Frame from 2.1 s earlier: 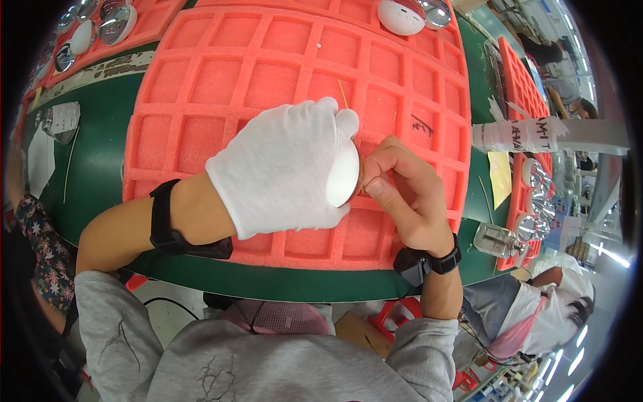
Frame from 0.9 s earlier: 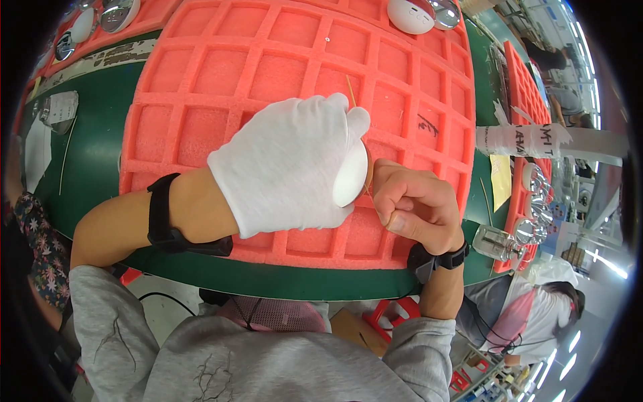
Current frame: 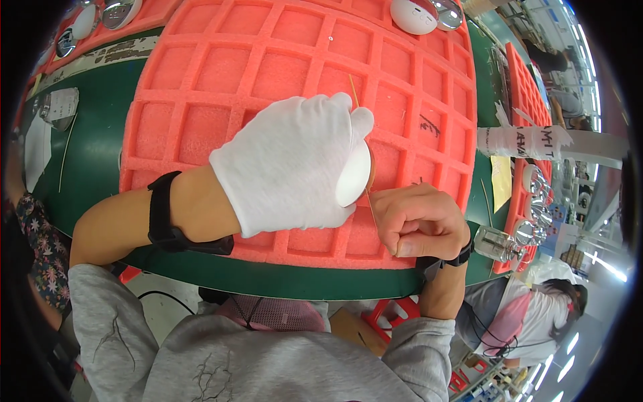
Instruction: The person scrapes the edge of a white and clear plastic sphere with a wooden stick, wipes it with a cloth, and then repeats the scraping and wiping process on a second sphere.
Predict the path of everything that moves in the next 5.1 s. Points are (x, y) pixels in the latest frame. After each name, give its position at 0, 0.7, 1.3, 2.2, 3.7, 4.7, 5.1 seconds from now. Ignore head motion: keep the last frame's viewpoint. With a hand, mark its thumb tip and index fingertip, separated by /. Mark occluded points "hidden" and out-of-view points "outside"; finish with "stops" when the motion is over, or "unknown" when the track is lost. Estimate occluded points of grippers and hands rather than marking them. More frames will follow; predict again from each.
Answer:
white and clear plastic sphere: (355, 173) (347, 176) (346, 171) (344, 176) (342, 174) stops
thin wooden stick: (355, 92) (355, 92) (449, 120) (440, 146) (444, 151) (448, 163) (439, 195)
left hand: (342, 179)/(338, 144) (325, 194)/(358, 140) (329, 200)/(370, 142) (328, 200)/(361, 149) (324, 199)/(357, 150) (327, 201)/(356, 155) (330, 200)/(359, 160)
right hand: (395, 256)/(397, 247) (406, 164)/(402, 171) (417, 135)/(406, 135) (391, 172)/(387, 164) (383, 173)/(383, 170) (373, 180)/(374, 177) (362, 202)/(365, 194)

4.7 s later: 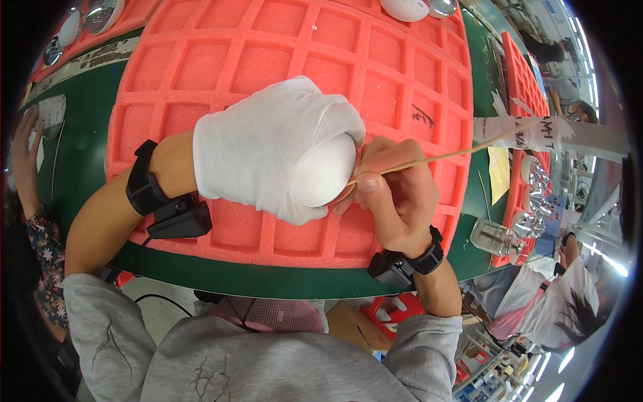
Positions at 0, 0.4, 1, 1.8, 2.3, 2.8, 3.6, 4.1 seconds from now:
thin wooden stick: (442, 157) (433, 192) (440, 168) (434, 179) (437, 178) (438, 170) (440, 153) (437, 151)
left hand: (315, 198)/(343, 150) (317, 198)/(347, 155) (322, 195)/(345, 153) (315, 198)/(344, 159) (324, 199)/(346, 155) (329, 194)/(347, 152) stops
right hand: (361, 176)/(362, 173) (350, 200)/(352, 192) (360, 181)/(362, 172) (356, 190)/(356, 185) (361, 188)/(358, 184) (358, 187)/(359, 184) (369, 173)/(370, 166) (366, 176)/(367, 171)

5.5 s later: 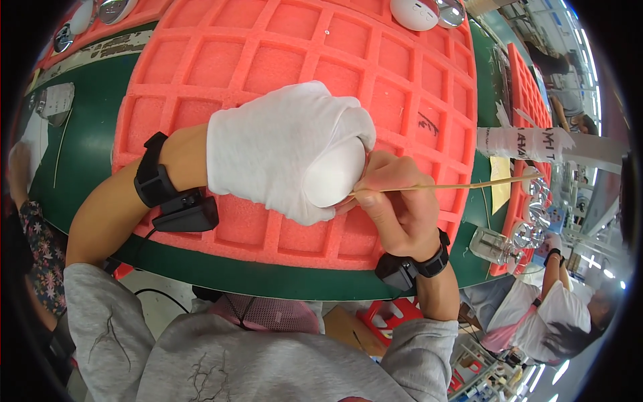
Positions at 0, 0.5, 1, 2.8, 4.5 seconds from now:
thin wooden stick: (442, 187) (443, 179) (306, 90) stops
thin translucent strip: hidden hidden hidden (359, 207) (358, 227)
left hand: (322, 202)/(347, 159) (328, 199)/(358, 150) (332, 201)/(348, 141) (328, 196)/(346, 145) (329, 198)/(349, 139)
right hand: (364, 191)/(364, 186) (360, 192)/(361, 192) (380, 180)/(386, 180) (373, 235)/(371, 228) (382, 285)/(377, 275)

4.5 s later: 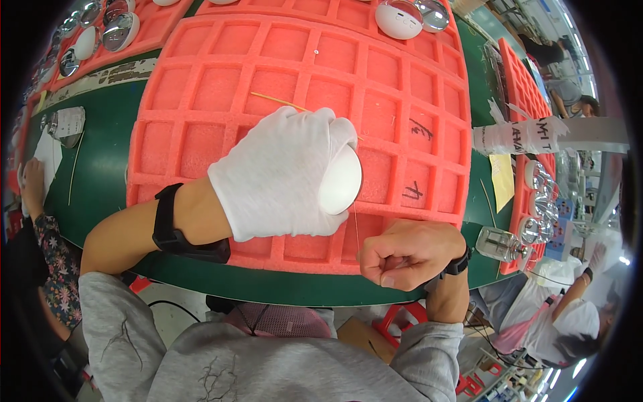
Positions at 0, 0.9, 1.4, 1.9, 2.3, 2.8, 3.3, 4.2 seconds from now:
white and clear plastic sphere: (342, 180) (341, 179) (341, 179) (330, 182) (320, 171) (348, 193) (346, 196) (344, 189)
thin translucent strip: (357, 231) (356, 237) (363, 219) (370, 200) (376, 184) hidden hidden hidden
right hand: (382, 286)/(378, 277) (382, 296)/(379, 290) (375, 307)/(371, 301) (377, 216)/(379, 218) (380, 186)/(384, 191) (359, 243)/(387, 149) (348, 254)/(368, 149) (383, 178)/(364, 154)

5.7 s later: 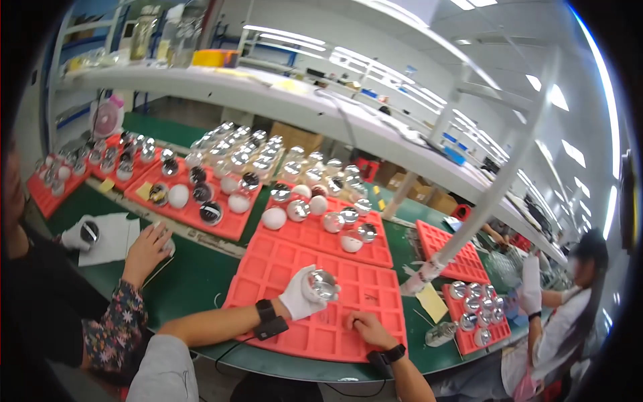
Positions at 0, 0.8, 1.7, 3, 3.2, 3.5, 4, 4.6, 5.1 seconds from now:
white and clear plastic sphere: (320, 285) (318, 290) (322, 292) (307, 278) (307, 254) (268, 198) (307, 273) (324, 307) (333, 320)
thin wooden stick: (324, 286) (324, 286) (324, 286) (324, 286) (324, 286) (324, 286) (324, 286) (354, 273) (365, 283)
white cloth: (407, 133) (394, 130) (408, 121) hidden hidden hidden hidden hidden hidden
left hand: (314, 266)/(332, 276) (312, 271)/(330, 280) (314, 272)/(333, 282) (302, 256)/(325, 270) (297, 233)/(317, 237) (252, 191)/(278, 189) (305, 246)/(324, 262) (328, 326)/(329, 297) (333, 336)/(343, 305)
right hand: (356, 322)/(349, 326) (410, 138)/(413, 137) (427, 107)/(425, 114) (369, 357)/(375, 348) (379, 359)/(382, 350) (379, 358)/(381, 349) (341, 308)/(344, 302) (348, 285)/(346, 287) (363, 287)/(354, 300)

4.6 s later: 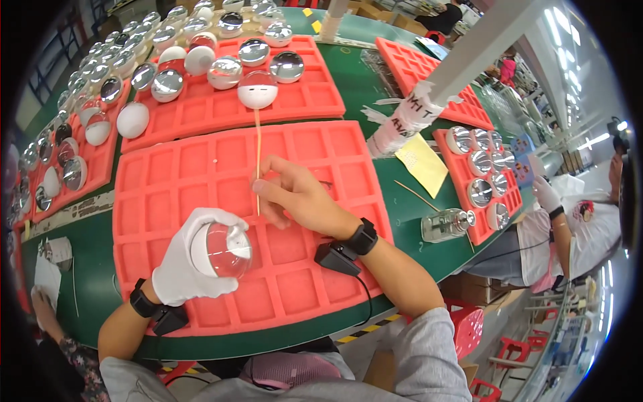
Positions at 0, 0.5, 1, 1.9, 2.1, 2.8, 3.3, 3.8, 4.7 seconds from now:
white and clear plastic sphere: (223, 250) (252, 261) (245, 256) (242, 260) (240, 262) (240, 262) (241, 261) (238, 258) (228, 266)
thin wooden stick: (258, 161) (299, 183) (297, 184) (297, 189) (303, 207) (307, 209) (313, 214) (299, 189) (218, 197)
left hand: (239, 286)/(231, 222) (261, 291)/(262, 226) (249, 280)/(256, 225) (250, 294)/(257, 222) (249, 294)/(255, 223) (248, 295)/(257, 223) (247, 289)/(255, 228) (247, 284)/(254, 226) (246, 292)/(239, 226)
right hand: (258, 184)/(257, 189) (277, 191)/(270, 219) (272, 192)/(267, 226) (265, 208)/(264, 234) (258, 228)/(257, 243) (256, 228)/(257, 239) (251, 235)/(252, 237) (257, 218)/(256, 238) (244, 241)/(235, 240)

